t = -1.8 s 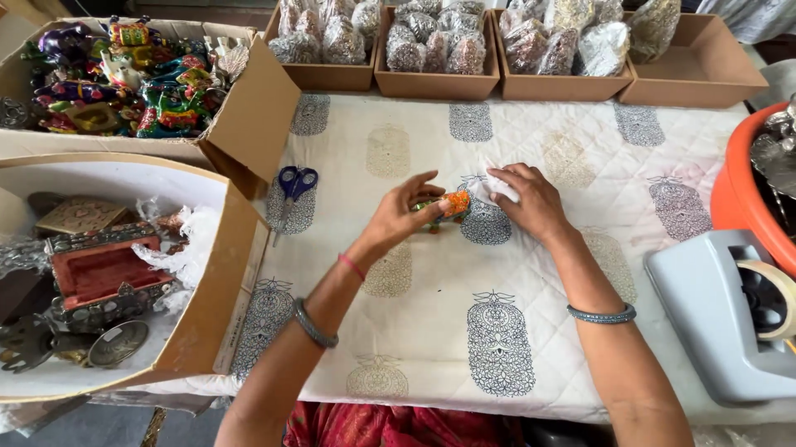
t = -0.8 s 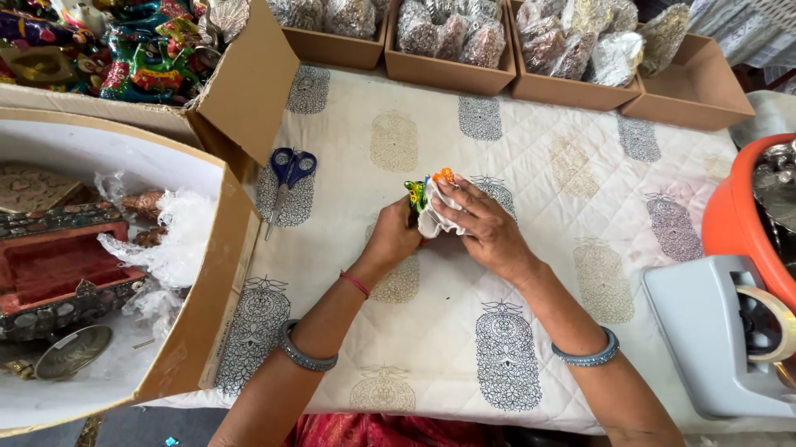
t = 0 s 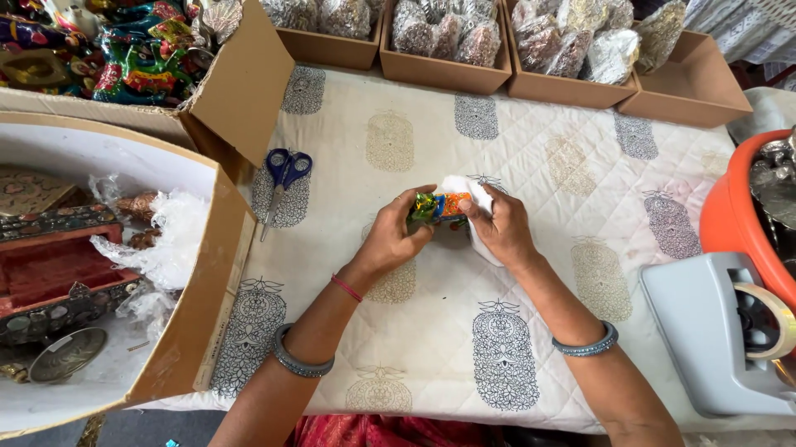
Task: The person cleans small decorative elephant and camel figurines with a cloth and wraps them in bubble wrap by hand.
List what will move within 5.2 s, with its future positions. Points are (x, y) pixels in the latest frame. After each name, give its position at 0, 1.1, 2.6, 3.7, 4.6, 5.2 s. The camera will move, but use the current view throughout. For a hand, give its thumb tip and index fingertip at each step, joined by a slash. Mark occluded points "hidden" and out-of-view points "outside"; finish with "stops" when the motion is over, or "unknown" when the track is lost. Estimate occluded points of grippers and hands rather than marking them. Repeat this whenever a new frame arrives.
green and orange camel figurine: (444, 206) (416, 193) (441, 200) stops
white cleaning cloth: (471, 202) (456, 202) (470, 208) (492, 196) (471, 216) (475, 209)
left hand: (429, 225)/(434, 190) (415, 198)/(417, 200) (438, 215)/(414, 173) (422, 203)/(412, 199) stops
right hand: (461, 202)/(472, 197) (463, 217)/(458, 198) (446, 220)/(461, 205) (482, 196)/(497, 186) (451, 216)/(463, 175) (471, 208)/(481, 191)

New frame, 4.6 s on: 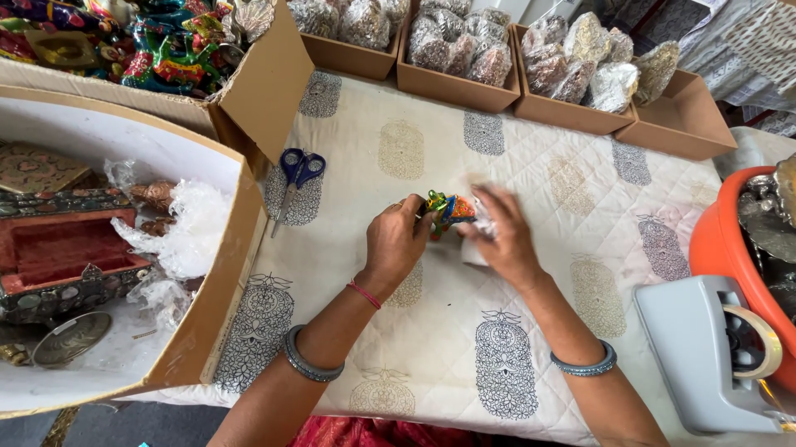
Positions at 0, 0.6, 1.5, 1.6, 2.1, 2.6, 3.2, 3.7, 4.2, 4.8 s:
green and orange camel figurine: (450, 211) (450, 211) (450, 210) (450, 210) (453, 212) (447, 197) (440, 212) (427, 203) (431, 213) (439, 210)
white cleaning cloth: (479, 228) (484, 222) (479, 215) (478, 215) (502, 200) (479, 210) (483, 211) (429, 238) (470, 227) (454, 234)
left hand: (432, 214)/(421, 212) (429, 213)/(418, 212) (432, 212)/(420, 211) (431, 211)/(421, 210) (430, 212)/(425, 207) (446, 215)/(421, 189) (422, 193)/(429, 210) (406, 190)/(416, 221) (424, 196)/(426, 212) (440, 206)/(434, 216)
right hand: (459, 227)/(474, 189) (480, 220)/(491, 205) (456, 230)/(477, 205) (459, 230)/(483, 210) (495, 210)/(499, 198) (456, 228)/(464, 200) (472, 223)/(493, 186) (442, 253)/(422, 234) (482, 237)/(476, 214) (460, 248)/(454, 210)

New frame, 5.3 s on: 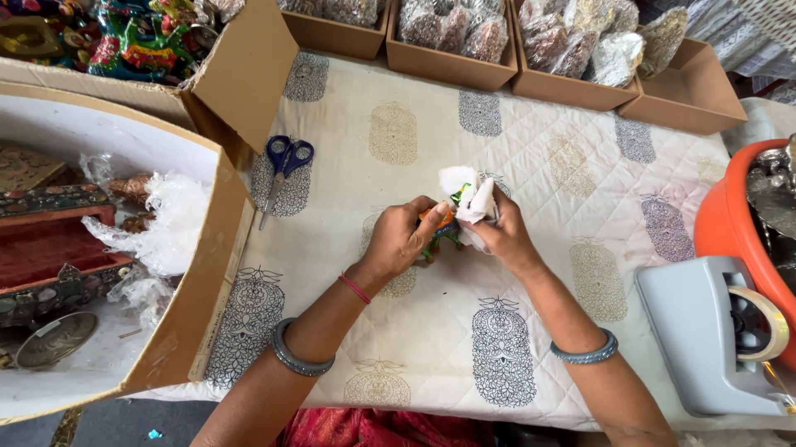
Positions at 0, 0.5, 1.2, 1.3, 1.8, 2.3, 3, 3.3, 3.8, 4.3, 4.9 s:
green and orange camel figurine: (446, 217) (437, 231) (455, 231) (460, 233) (434, 217) (425, 210) (437, 191) (435, 185) (426, 199) (425, 190) (425, 196)
white cleaning cloth: (471, 201) (471, 218) (485, 214) (487, 211) (472, 205) (451, 231) (449, 219) (433, 228) (445, 235) (428, 238) (446, 217)
left hand: (443, 203)/(443, 215) (428, 197)/(418, 220) (449, 216)/(431, 225) (458, 225)/(435, 231) (420, 190)/(411, 209) (409, 181)/(405, 208) (429, 195)/(428, 197) (422, 189)/(424, 193) (410, 180)/(415, 202) (411, 180)/(417, 197) (426, 189)/(421, 196)
right hand: (463, 218)/(463, 192) (455, 231)/(462, 215) (479, 225)/(477, 215) (480, 218)/(477, 212) (458, 220)/(474, 176) (452, 255)/(453, 215) (453, 241)/(451, 196) (432, 253)/(424, 211) (453, 245)/(446, 222) (435, 258)/(428, 232) (460, 241)/(451, 197)

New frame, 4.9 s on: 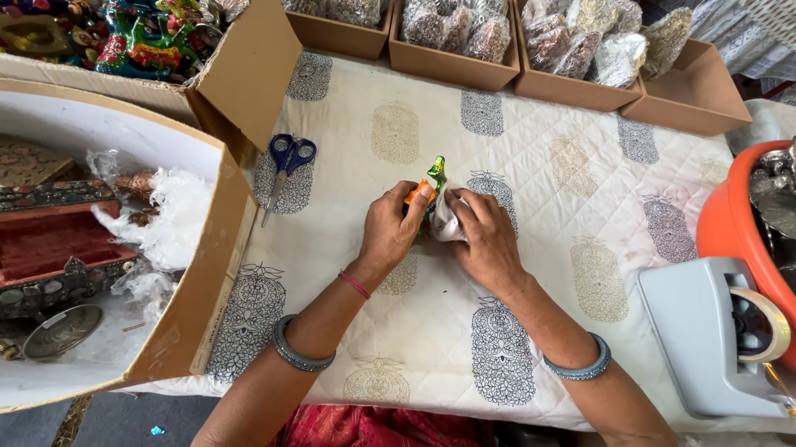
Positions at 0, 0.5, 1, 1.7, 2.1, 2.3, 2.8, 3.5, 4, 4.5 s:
green and orange camel figurine: (427, 195) (431, 199) (429, 196) (440, 208) (431, 193) (427, 183) (464, 208) (444, 201) (427, 195) (441, 189)
white cleaning cloth: (446, 216) (440, 227) (444, 225) (482, 196) (421, 251) (445, 226) (500, 213) (467, 210) (450, 208) (437, 222)
left hand: (427, 187)/(422, 194) (424, 188)/(420, 191) (423, 187)/(420, 193) (433, 197)/(438, 187) (412, 181)/(424, 180) (417, 184)/(422, 174) (436, 202)/(417, 180) (452, 221)/(444, 192) (436, 211)/(428, 198) (435, 226)/(432, 199)
right hand: (461, 240)/(452, 195) (452, 246)/(450, 212) (455, 240)/(450, 208) (480, 208)/(492, 174) (430, 265)/(421, 242) (434, 238)/(452, 201) (475, 230)/(472, 199) (470, 229)/(476, 178) (463, 230)/(459, 206) (448, 246)/(424, 220)

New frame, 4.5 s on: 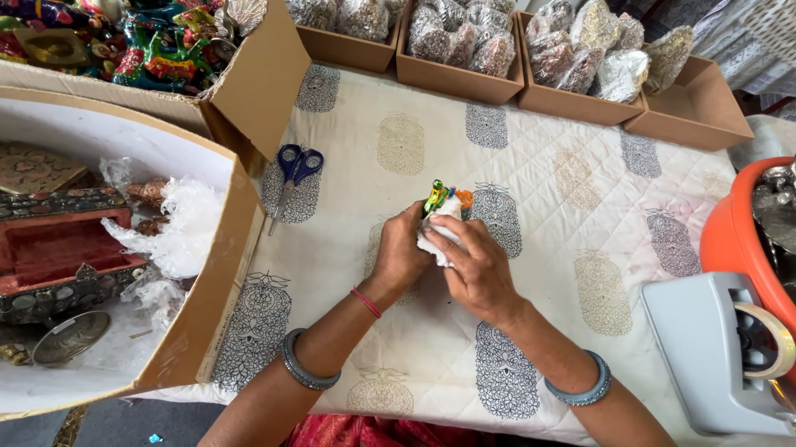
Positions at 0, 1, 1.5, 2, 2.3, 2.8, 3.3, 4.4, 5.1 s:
green and orange camel figurine: (444, 201) (442, 210) (450, 223) (438, 211) (426, 207) (426, 205) (430, 207) stops
white cleaning cloth: (439, 233) (471, 207) (474, 204) (475, 200) (461, 218) (467, 211) (486, 215) (477, 220) (478, 236)
left hand: (438, 237)/(435, 210) (442, 234)/(438, 206) (451, 236)/(452, 204) (438, 209)/(432, 209) (435, 207)/(423, 219) (435, 207)/(422, 221) (433, 207)/(420, 220) (421, 201)/(425, 208) (418, 195)/(421, 189)
right hand: (450, 257)/(427, 231) (475, 231)/(473, 193) (485, 224)/(471, 196) (483, 221)/(480, 190) (475, 240)/(461, 212) (478, 233)/(469, 217) (490, 228)/(488, 208) (461, 229)/(467, 212) (462, 230)/(461, 216)

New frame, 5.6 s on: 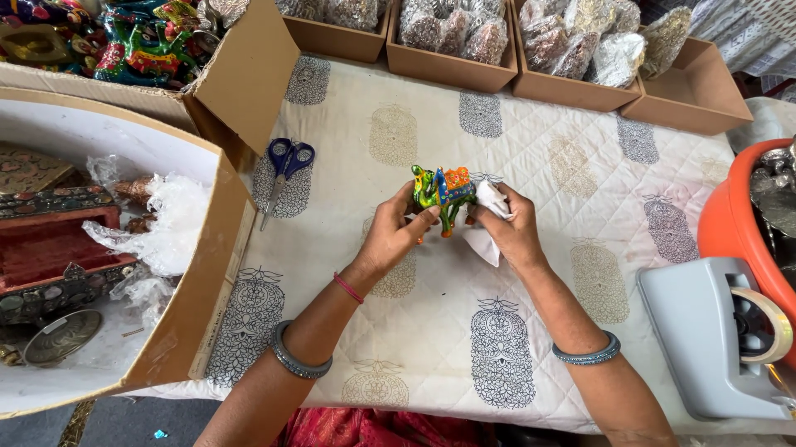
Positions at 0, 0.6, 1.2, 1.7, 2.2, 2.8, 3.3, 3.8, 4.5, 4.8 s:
green and orange camel figurine: (446, 194) (441, 195) (444, 200) (435, 202) (448, 200) (457, 208) (449, 206) (446, 206) (434, 195) (433, 187)
white cleaning cloth: (489, 214) (469, 196) (472, 186) (466, 195) (487, 186) (481, 195) (475, 190) (476, 189) (470, 180) (458, 205)
left hand: (436, 209)/(428, 185) (434, 212)/(429, 189) (438, 220)/(434, 183) (433, 221)/(434, 187) (435, 221)/(438, 187) (441, 229)/(455, 190) (436, 229)/(450, 187) (435, 227)/(450, 185) (440, 214)/(446, 182) (433, 211)/(434, 186)
right hand: (474, 207)/(473, 200) (474, 220)/(474, 180) (474, 214)/(478, 179) (478, 223)/(459, 189) (489, 202)/(494, 172) (489, 212)/(488, 180) (478, 208)/(479, 180) (480, 218)/(475, 189) (474, 211)/(461, 176) (473, 230)/(453, 209)

